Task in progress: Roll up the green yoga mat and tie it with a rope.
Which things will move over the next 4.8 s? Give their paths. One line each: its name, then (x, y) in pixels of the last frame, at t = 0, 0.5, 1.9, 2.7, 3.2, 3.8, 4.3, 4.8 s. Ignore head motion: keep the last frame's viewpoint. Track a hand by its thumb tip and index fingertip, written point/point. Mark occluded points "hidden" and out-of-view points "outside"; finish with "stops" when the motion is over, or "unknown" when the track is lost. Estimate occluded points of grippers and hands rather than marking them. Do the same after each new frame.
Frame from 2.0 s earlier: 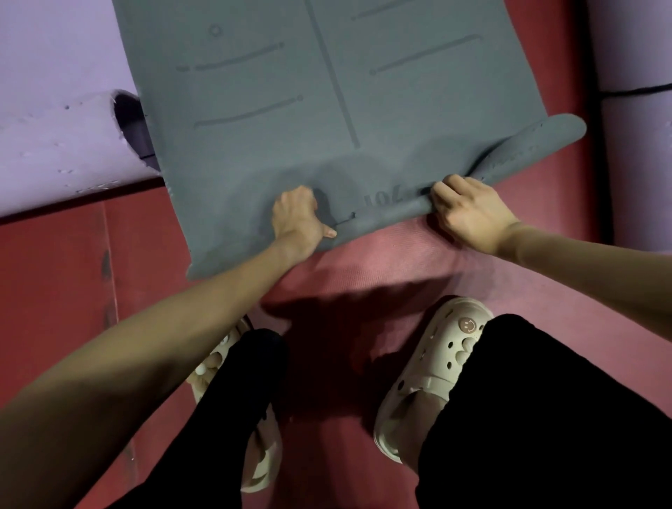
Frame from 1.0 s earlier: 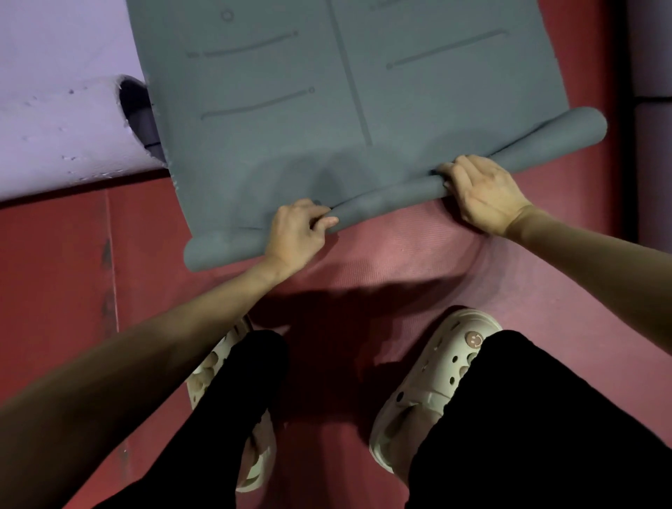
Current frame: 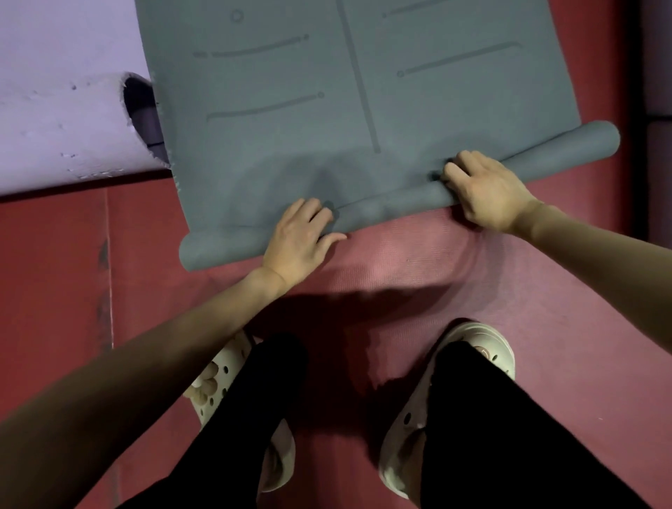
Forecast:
green yoga mat: (365, 118) (363, 110) (359, 94) (359, 70) (379, 100) (378, 112) (372, 100) (372, 88)
left hand: (344, 230)/(322, 222) (338, 210)/(325, 211) (331, 179)/(312, 171) (331, 174)/(307, 166) (353, 198)/(336, 192) (356, 207)/(327, 195) (350, 201)/(325, 195) (344, 171)/(324, 182)
right hand: (458, 188)/(451, 177) (445, 181)/(457, 172) (413, 167)/(439, 147) (403, 166)/(425, 128) (429, 190)/(447, 163) (420, 206)/(445, 167) (413, 176)/(426, 158) (401, 178)/(413, 138)

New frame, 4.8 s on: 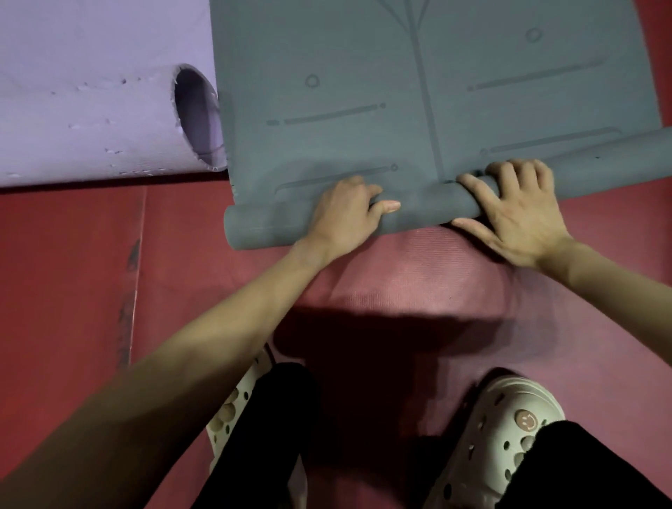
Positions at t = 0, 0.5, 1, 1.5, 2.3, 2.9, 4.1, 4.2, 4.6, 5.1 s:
green yoga mat: (436, 115) (434, 108) (435, 95) (434, 79) (428, 84) (427, 135) (425, 103) (425, 103) (421, 91) (424, 79)
left hand: (394, 198)/(369, 206) (389, 210)/(354, 188) (386, 180)/(356, 178) (390, 182)/(362, 150) (403, 189)/(360, 164) (403, 262)/(373, 221) (392, 214)/(374, 176) (391, 212)/(374, 178) (382, 209)/(377, 150) (392, 199)/(383, 135)
right hand: (455, 212)/(471, 170) (454, 194)/(458, 163) (449, 190)/(465, 144) (447, 166)/(454, 127) (461, 187)/(469, 135) (466, 248)/(451, 205) (451, 210)/(470, 152) (449, 210)/(470, 153) (446, 185)/(451, 136) (437, 193)/(459, 139)

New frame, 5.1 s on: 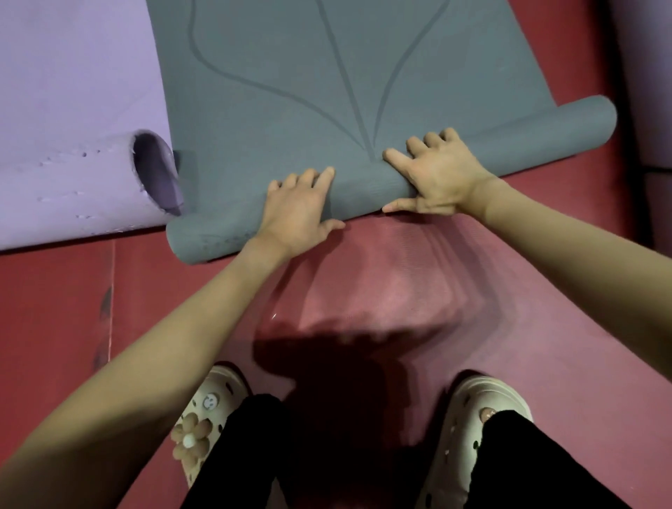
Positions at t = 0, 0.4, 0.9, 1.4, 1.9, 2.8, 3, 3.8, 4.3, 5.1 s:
green yoga mat: (357, 115) (376, 162) (379, 181) (376, 167) (375, 162) (368, 139) (366, 129) (383, 173) (383, 164) (379, 144)
left hand: (346, 222)/(330, 166) (354, 275)/(341, 217) (358, 308)/(343, 245) (353, 280)/(354, 237) (337, 271)/(333, 206) (334, 242)/(330, 171) (331, 238)/(328, 166) (343, 295)/(340, 229) (340, 288)/(339, 225) (331, 266)/(329, 192)
right hand: (383, 213)/(400, 162) (398, 267)/(415, 218) (394, 283)/(392, 240) (385, 281)/(401, 217) (380, 252)/(385, 206) (377, 224)/(380, 169) (380, 240)/(382, 166) (391, 294)/(400, 235) (390, 275)/(385, 224) (388, 258)/(384, 193)

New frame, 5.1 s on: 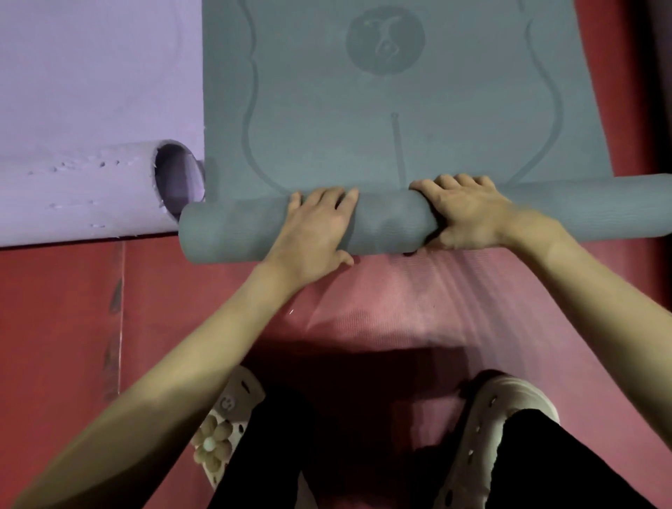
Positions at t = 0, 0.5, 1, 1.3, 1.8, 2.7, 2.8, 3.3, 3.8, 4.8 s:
green yoga mat: (407, 134) (405, 122) (407, 106) (405, 96) (410, 113) (412, 133) (411, 132) (406, 115) (405, 100) (398, 74)
left hand: (352, 262)/(352, 184) (351, 237)/(347, 181) (351, 219)/(349, 160) (359, 213)/(348, 139) (370, 230)/(355, 162) (387, 248)/(384, 204) (387, 243)/(384, 204) (393, 234)/(372, 163) (385, 213)/(370, 137) (383, 179)/(360, 111)
right hand: (413, 253)/(408, 186) (427, 251)/(428, 166) (445, 228)/(441, 148) (445, 226)/(436, 138) (454, 226)/(437, 157) (480, 260)/(465, 178) (484, 256)/(464, 181) (455, 237)/(453, 159) (439, 223)/(441, 137) (437, 188)/(427, 114)

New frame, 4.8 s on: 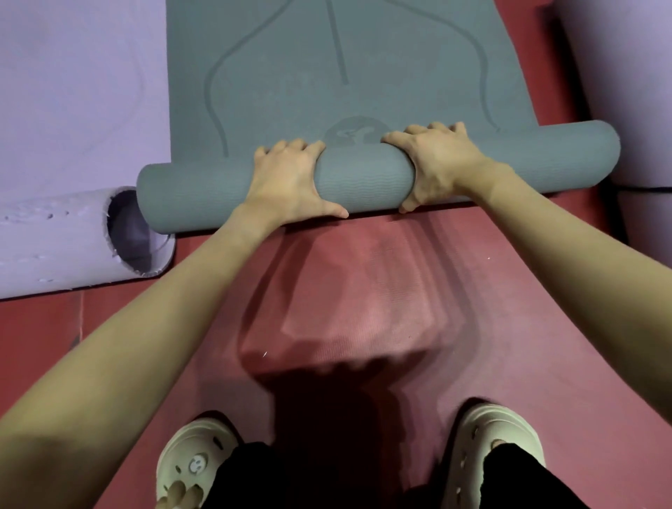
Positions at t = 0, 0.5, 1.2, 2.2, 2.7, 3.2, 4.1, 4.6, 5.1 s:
green yoga mat: (355, 115) (373, 191) (373, 180) (371, 150) (375, 182) (393, 209) (393, 179) (395, 158) (388, 153)
left hand: (349, 214)/(322, 150) (366, 328)/(332, 251) (348, 306)/(338, 242) (343, 262)/(334, 172) (333, 298)/(332, 216) (364, 340)/(360, 256) (353, 316)/(352, 225) (355, 292)/(357, 199) (360, 288)/(356, 203)
right hand: (401, 219)/(386, 150) (423, 326)/(403, 250) (415, 312)/(408, 220) (408, 267)/(399, 168) (406, 304)/(404, 219) (443, 347)/(414, 260) (409, 311)/(423, 222) (409, 301)/(431, 210) (423, 295)/(418, 208)

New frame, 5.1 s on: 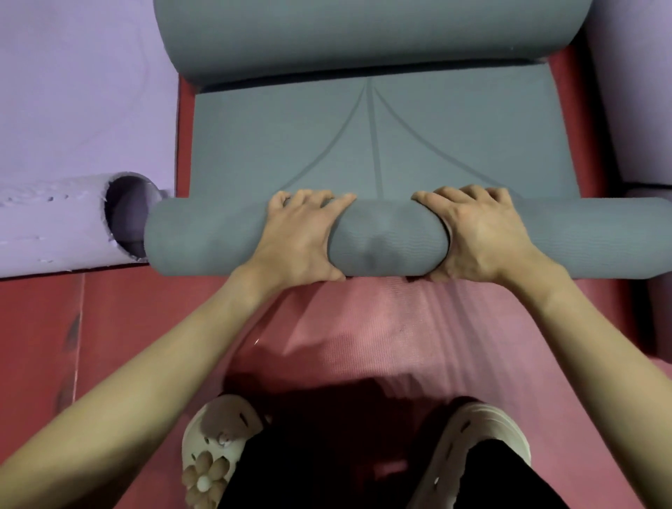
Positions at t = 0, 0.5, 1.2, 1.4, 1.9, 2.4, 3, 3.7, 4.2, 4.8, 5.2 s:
green yoga mat: (383, 145) (375, 172) (372, 158) (372, 153) (369, 139) (372, 143) (376, 190) (377, 176) (381, 152) (383, 235) (384, 207)
left hand: (351, 280)/(350, 195) (365, 301)/(339, 240) (347, 233)/(327, 202) (347, 207)/(328, 188) (355, 222)/(320, 162) (359, 243)/(324, 173) (367, 283)/(345, 224) (367, 208)/(340, 181) (369, 169)/(356, 144) (377, 261)/(359, 221) (377, 222)/(357, 176)
right hand: (414, 289)/(413, 202) (416, 326)/(397, 235) (415, 206)/(420, 192) (418, 206)/(430, 177) (398, 229)/(426, 155) (412, 262)/(420, 183) (417, 321)/(418, 230) (406, 221)/(421, 183) (399, 263)/(404, 171) (411, 357)/(411, 260) (409, 304)/(419, 236)

